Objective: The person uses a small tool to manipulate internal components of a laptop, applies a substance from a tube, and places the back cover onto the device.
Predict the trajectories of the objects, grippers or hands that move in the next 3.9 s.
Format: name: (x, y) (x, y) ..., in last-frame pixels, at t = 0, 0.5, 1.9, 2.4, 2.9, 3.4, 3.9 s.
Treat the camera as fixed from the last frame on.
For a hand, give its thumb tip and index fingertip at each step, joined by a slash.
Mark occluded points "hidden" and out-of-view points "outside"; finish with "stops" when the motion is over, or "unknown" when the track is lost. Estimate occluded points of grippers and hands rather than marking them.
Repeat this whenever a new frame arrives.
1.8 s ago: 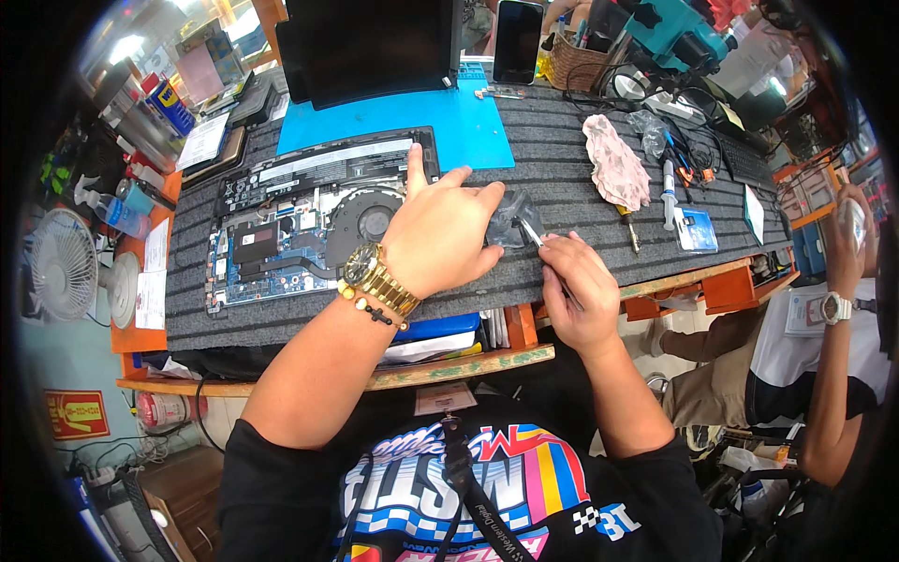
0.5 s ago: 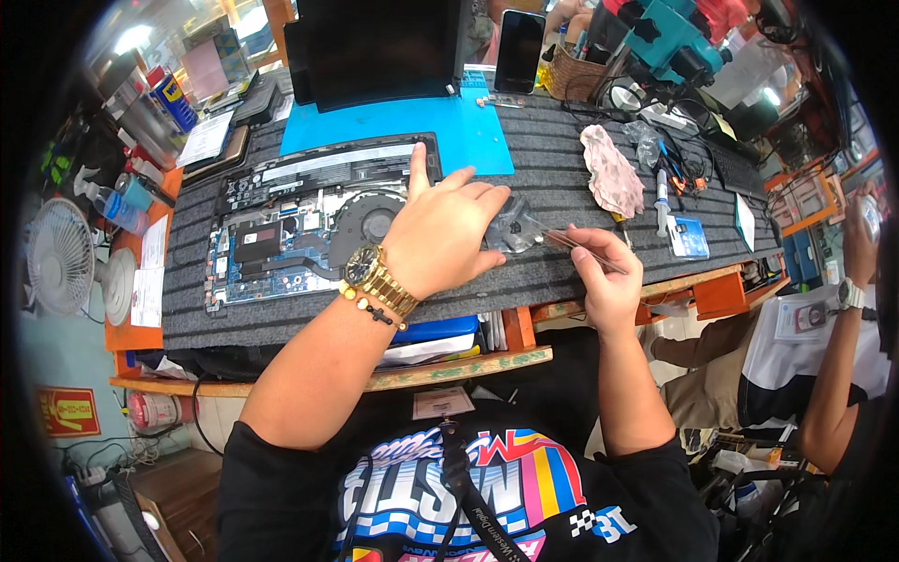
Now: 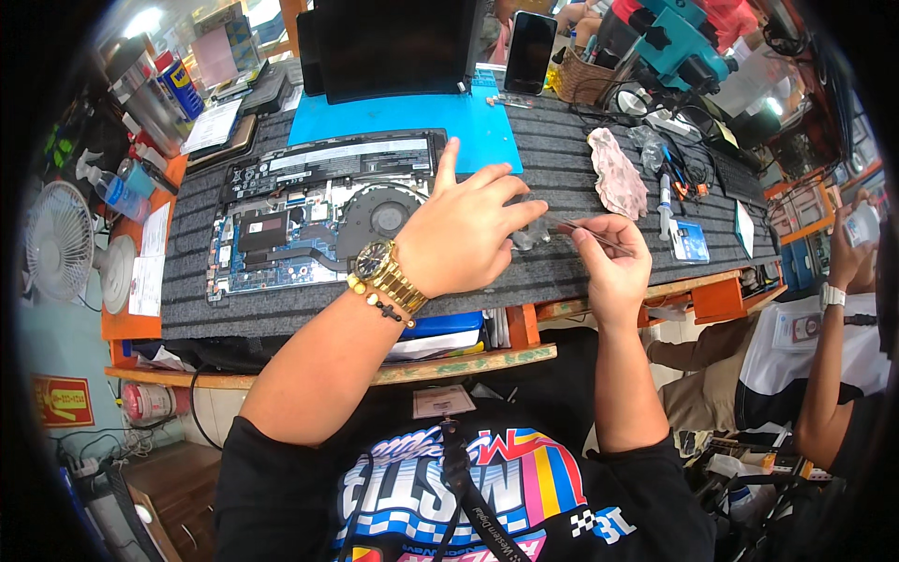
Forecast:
metal tweezers: (593, 236) (586, 228) (528, 270) (528, 270) (525, 271) (520, 276) (517, 278)
left hand: (499, 240)/(541, 208) (492, 227)/(525, 196) (426, 208)/(434, 187) stops
right hand: (577, 233)/(585, 222) (579, 229)/(600, 220) (515, 270)/(535, 256) (514, 269)/(532, 256) (510, 270)/(528, 259) (504, 276)/(521, 260) (498, 277)/(515, 264)

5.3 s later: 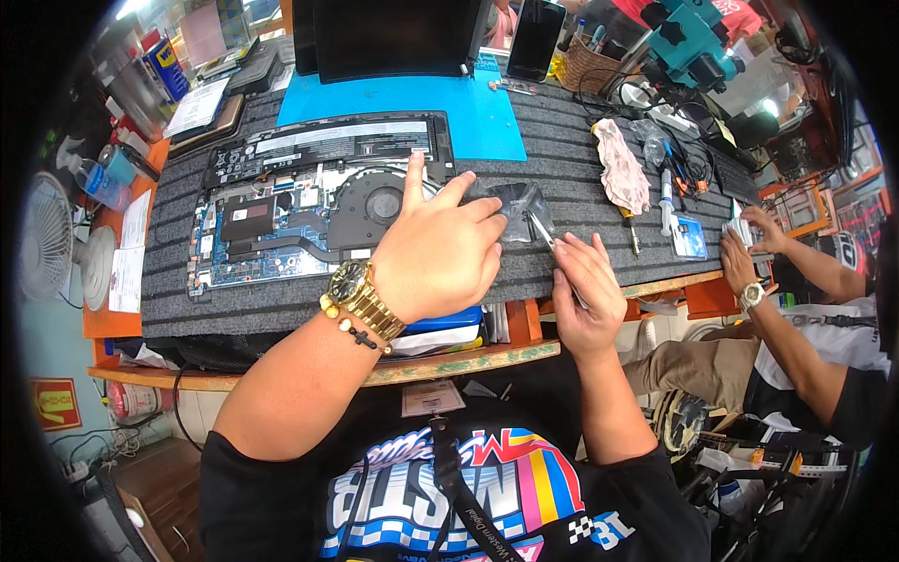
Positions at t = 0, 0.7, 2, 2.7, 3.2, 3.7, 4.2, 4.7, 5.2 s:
metal tweezers: (556, 256) (559, 254) (541, 259) (535, 267) (536, 261) (530, 281) stops
left hand: (487, 247)/(496, 222) (483, 245)/(494, 221) (418, 203)/(450, 198) (477, 243)/(482, 238) (480, 252)/(482, 247) (452, 205)/(459, 200) (450, 203)/(452, 202) (453, 214)/(454, 210) (455, 219)/(454, 213)
right hand: (560, 272)/(555, 251) (565, 269)/(562, 244) (532, 263)/(557, 247) (515, 264)/(537, 255) (505, 262)/(536, 246) (505, 273)/(542, 272) (501, 272)/(536, 270) (500, 272)/(533, 266) (509, 268)/(535, 265)

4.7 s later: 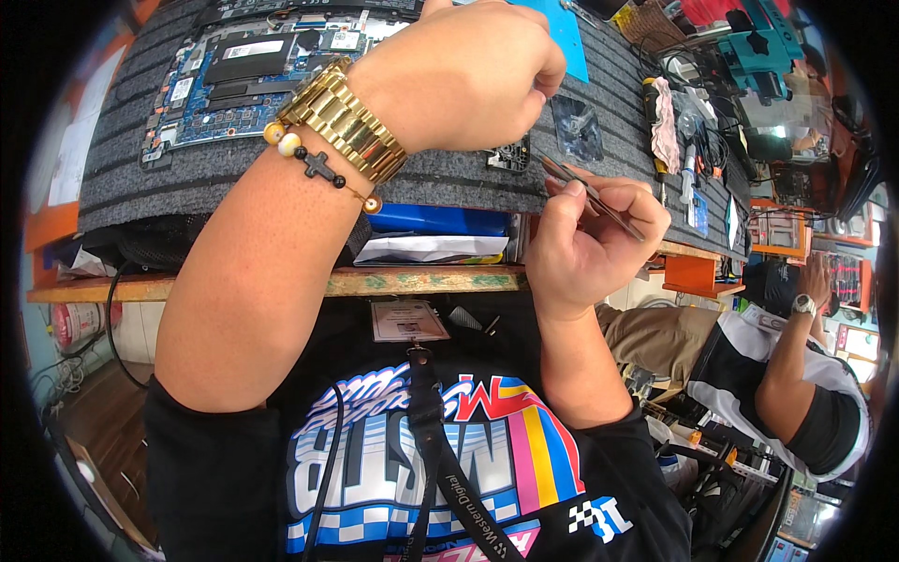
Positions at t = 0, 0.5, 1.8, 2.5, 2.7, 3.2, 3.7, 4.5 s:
metal tweezers: (591, 195) (592, 194) (587, 194) (591, 196) (593, 196) (663, 176) (653, 153) (648, 146)
left hand: (546, 101)/(539, 98) (548, 106)/(539, 101) (543, 103)/(532, 97) (541, 104)/(531, 100) (541, 104)/(531, 100) (519, 57)/(521, 50) (517, 1)/outside (626, 80)/(608, 76)
right hand: (558, 183)/(607, 186) (568, 182)/(608, 186) (553, 183)/(599, 186) (558, 183)/(603, 187) (560, 182)/(604, 186) (671, 192)/(695, 197) (658, 171)/(668, 178) (649, 158)/(650, 151)

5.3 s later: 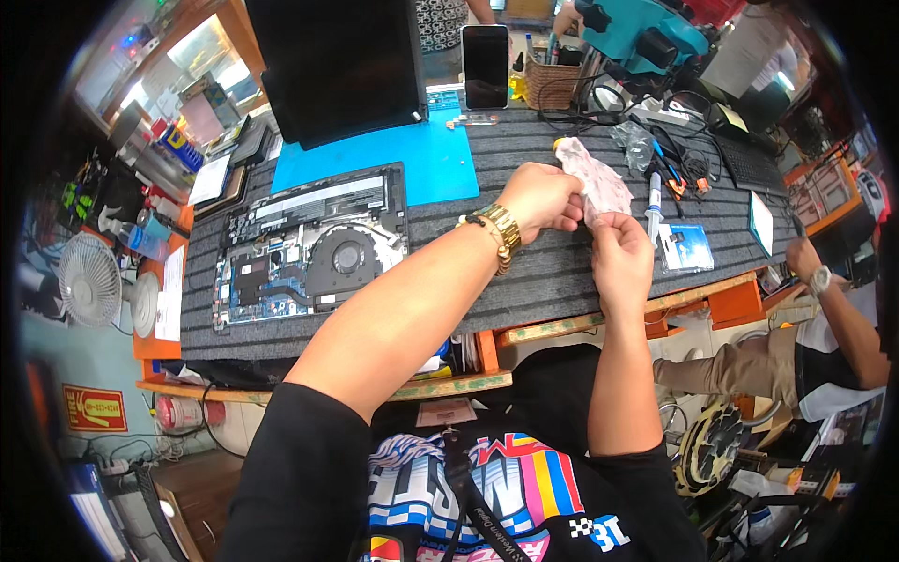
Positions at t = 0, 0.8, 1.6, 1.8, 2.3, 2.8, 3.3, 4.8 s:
metal tweezers: (591, 218) (638, 206) (502, 107) (502, 109) (510, 109) (521, 106) (512, 108) (524, 118)
left hand: (580, 183)/(581, 194) (544, 142)/(521, 165) (322, 219)/(321, 213) (341, 248)/(343, 240) (343, 273)/(345, 254) (347, 274)/(347, 253) (344, 251)/(344, 242) (384, 263)/(386, 259)
right hand: (595, 219)/(594, 223) (638, 227)/(636, 222) (484, 108)/(474, 100) (495, 102)/(479, 93) (500, 114)/(498, 95) (510, 113)/(508, 94) (492, 112)/(492, 96) (500, 116)/(497, 107)

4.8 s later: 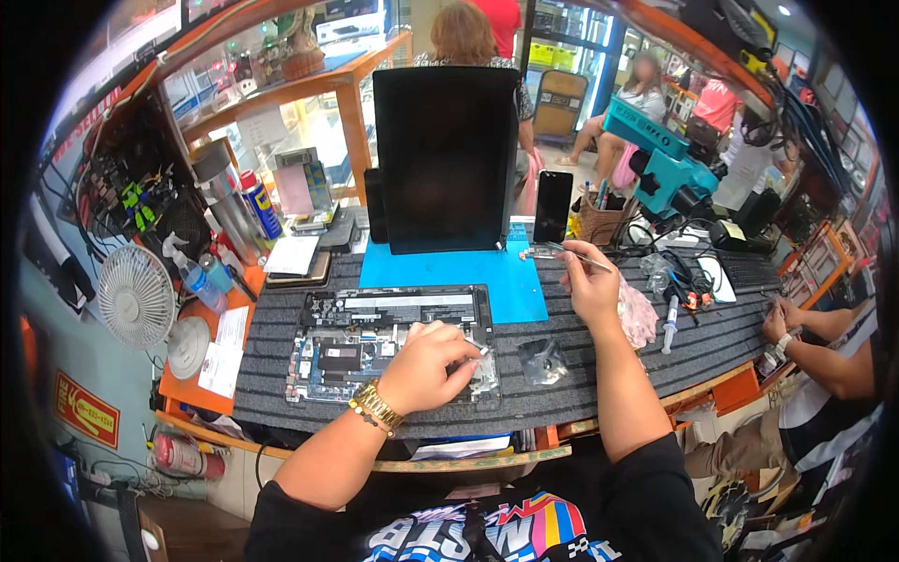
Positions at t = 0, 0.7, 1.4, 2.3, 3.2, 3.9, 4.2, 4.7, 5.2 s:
metal tweezers: (583, 257) (637, 11) (798, 159) (587, 343) (514, 343) (502, 348) stops
gray laptop back cover: hidden hidden (690, 89) (389, 294) (399, 339) stops
left hand: (471, 369)/(473, 366) (460, 342)/(461, 338) (418, 305)/(420, 289) (172, 274)/(179, 244) (309, 290)/(302, 299) (308, 297)/(290, 302) stops
right hand: (566, 255)/(562, 246) outside (785, 137)/(768, 126) (577, 304)/(556, 328) (496, 356)/(514, 366) (488, 361)/(506, 363) stops

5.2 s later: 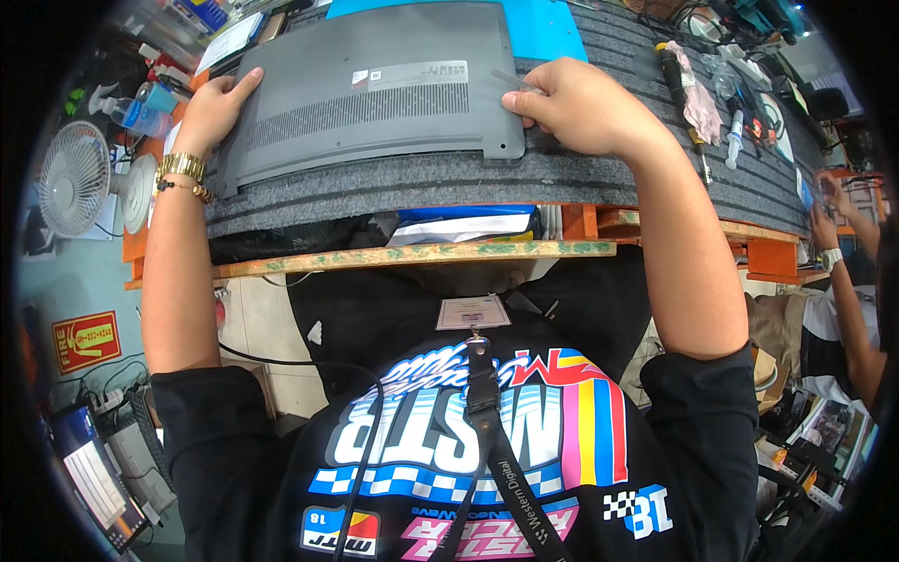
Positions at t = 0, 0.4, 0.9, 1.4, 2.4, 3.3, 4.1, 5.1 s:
metal tweezers: (523, 84) (524, 85) (524, 86) (539, 84) hidden hidden hidden (673, 36)
left hand: (260, 71)/(241, 90) (264, 70)/(244, 91) (265, 70)/(243, 90) (242, 62)/(227, 80) unknown
right hand: (505, 101)/(530, 111) (506, 101)/(530, 113) (503, 100)/(533, 115) (518, 105)/(551, 119) unknown

